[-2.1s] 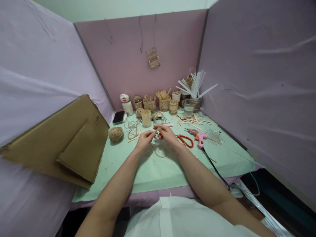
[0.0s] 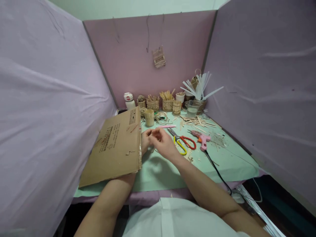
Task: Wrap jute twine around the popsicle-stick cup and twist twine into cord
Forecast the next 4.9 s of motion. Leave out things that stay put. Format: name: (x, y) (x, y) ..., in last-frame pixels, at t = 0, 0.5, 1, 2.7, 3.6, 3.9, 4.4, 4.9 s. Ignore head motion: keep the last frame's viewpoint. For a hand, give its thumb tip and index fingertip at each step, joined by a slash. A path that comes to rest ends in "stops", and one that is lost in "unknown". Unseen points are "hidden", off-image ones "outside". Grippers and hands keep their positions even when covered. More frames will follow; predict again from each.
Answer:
brown cardboard sheet: (115, 146) (113, 147) (80, 143) (68, 143) (72, 140) stops
length of jute twine: (154, 148) (157, 144) (154, 138) (158, 142) (151, 143) (155, 141) stops
right hand: (151, 138)/(152, 135) (120, 162)/(124, 146) outside/(50, 113) (112, 146)/(98, 140) (148, 129)/(143, 127) (163, 127)/(160, 126) (160, 129)/(157, 130) (161, 132)/(157, 126)

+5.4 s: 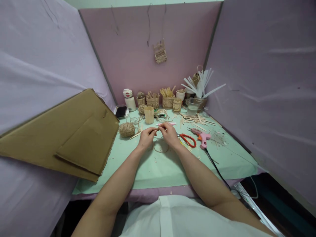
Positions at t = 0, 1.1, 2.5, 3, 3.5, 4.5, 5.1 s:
left hand: (156, 130)/(159, 131) (158, 130)/(158, 131) (157, 129)/(157, 129) (156, 130)/(155, 132) (159, 131)/(159, 130) (162, 133)/(162, 134) (159, 130)/(160, 130)
right hand: (160, 127)/(159, 129) (158, 128)/(159, 130) (159, 128)/(158, 129) (158, 130)/(157, 131) (159, 128)/(159, 129) (164, 123)/(164, 125) (164, 122)/(161, 125)

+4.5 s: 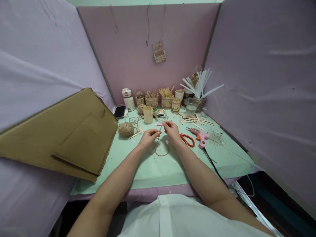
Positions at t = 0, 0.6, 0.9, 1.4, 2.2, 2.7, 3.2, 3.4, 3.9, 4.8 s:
left hand: (161, 133)/(161, 134) (158, 129)/(159, 130) (156, 128)/(156, 128) (157, 129)/(156, 131) (157, 129)/(157, 130) (156, 130)/(157, 129) (158, 131)/(160, 132) (157, 130)/(159, 131) (158, 130)/(159, 132) (158, 129)/(157, 129)
right hand: (163, 122)/(163, 124) (163, 121)/(160, 124) (156, 126)/(156, 127) (158, 125)/(158, 128) (162, 127)/(162, 120) (158, 128)/(156, 128) (158, 127)/(159, 129) (158, 127)/(159, 129) (158, 128)/(159, 128) (158, 128)/(155, 128)

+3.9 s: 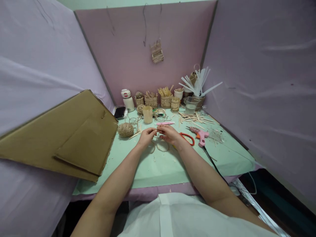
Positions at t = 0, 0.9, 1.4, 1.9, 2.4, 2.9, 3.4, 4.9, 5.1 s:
left hand: (158, 130)/(158, 132) (157, 129)/(156, 129) (157, 129)/(156, 129) (156, 129)/(155, 127) (155, 128)/(154, 127) (156, 129)/(156, 129) (156, 129)/(156, 131) (164, 134)/(161, 137) (160, 131)/(160, 133)
right hand: (157, 128)/(158, 128) (157, 128)/(154, 128) (157, 128)/(156, 131) (158, 127)/(156, 127) (157, 127)/(156, 128) (158, 128)/(157, 129) (158, 127)/(157, 128) (162, 123)/(164, 128) (162, 123)/(163, 125)

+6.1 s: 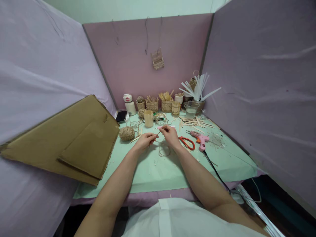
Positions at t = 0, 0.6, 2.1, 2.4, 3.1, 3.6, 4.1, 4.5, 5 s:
length of jute twine: (161, 141) (154, 128) (148, 114) (148, 116) (147, 119) (147, 119) (146, 114) (147, 130) (158, 144)
left hand: (158, 135)/(159, 138) (146, 133)/(146, 133) (138, 114)/(139, 115) (141, 117)/(142, 118) (143, 118)/(144, 119) (142, 120)/(143, 120) (138, 115)/(139, 115) (142, 135)/(142, 134) (161, 131)/(158, 131)
right hand: (160, 129)/(160, 130) (169, 121)/(169, 122) (156, 114)/(156, 114) (154, 116)/(153, 116) (150, 118)/(150, 117) (150, 118)/(149, 118) (154, 113)/(153, 113) (159, 113)/(158, 112) (158, 130)/(158, 127)

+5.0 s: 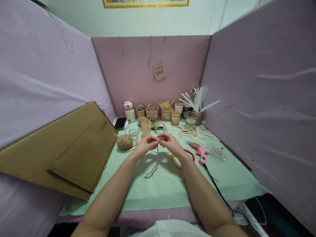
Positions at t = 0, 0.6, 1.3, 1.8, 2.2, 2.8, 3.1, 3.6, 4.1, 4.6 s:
length of jute twine: (157, 155) (156, 147) (151, 151) (153, 149) (155, 148) (158, 148) stops
right hand: (158, 140)/(158, 137) (163, 133)/(161, 135) (160, 140)/(157, 138) (162, 136)/(163, 139) (159, 140)/(157, 137) stops

